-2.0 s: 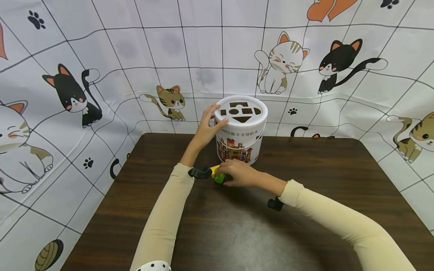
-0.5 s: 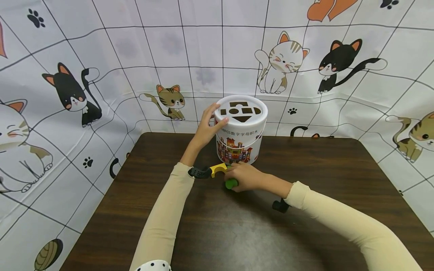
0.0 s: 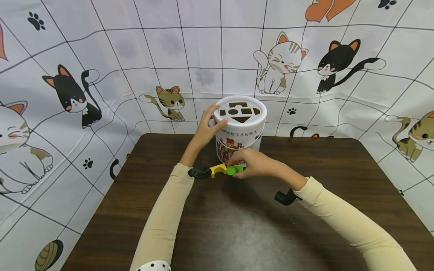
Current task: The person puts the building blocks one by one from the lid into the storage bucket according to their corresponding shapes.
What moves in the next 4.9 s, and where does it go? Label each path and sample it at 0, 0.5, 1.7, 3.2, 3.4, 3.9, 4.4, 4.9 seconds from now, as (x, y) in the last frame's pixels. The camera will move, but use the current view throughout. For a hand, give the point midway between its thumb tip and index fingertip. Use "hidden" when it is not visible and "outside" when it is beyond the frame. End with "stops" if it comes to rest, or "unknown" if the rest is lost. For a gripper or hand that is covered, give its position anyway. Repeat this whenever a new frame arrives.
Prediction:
green cylinder block: (231, 171) (236, 138) (234, 108) hidden hidden hidden hidden hidden
right hand: (228, 172) (233, 139) (230, 108) (235, 118) (236, 128) (238, 159) (235, 175) (234, 172)

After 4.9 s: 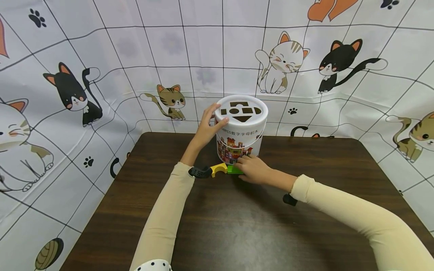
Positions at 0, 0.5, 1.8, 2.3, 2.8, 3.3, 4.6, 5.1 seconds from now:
green rectangular block: (235, 170) (235, 170) (240, 175) (242, 177) (244, 175) (245, 156) (231, 102) (226, 105)
right hand: (234, 172) (237, 173) (242, 177) (245, 178) (243, 172) (245, 153) (230, 99) (224, 100)

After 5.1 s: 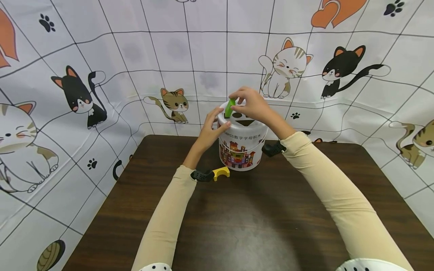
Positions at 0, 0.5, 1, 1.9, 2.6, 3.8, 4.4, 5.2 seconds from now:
yellow arch block: (221, 172) (221, 172) (221, 172) (221, 172) (221, 172) (220, 174) (226, 180) (239, 180)
right hand: (227, 104) (227, 105) (226, 104) (230, 131) (230, 165) (222, 174) (227, 181) (240, 180)

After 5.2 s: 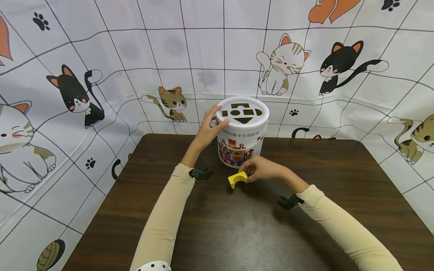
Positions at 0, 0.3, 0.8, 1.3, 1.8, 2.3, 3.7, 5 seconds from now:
yellow arch block: (237, 178) (246, 169) (257, 148) (259, 122) (252, 99) (245, 96) (240, 102) hidden
right hand: (239, 178) (247, 169) (259, 149) (262, 123) (253, 102) (248, 99) (242, 102) (247, 102)

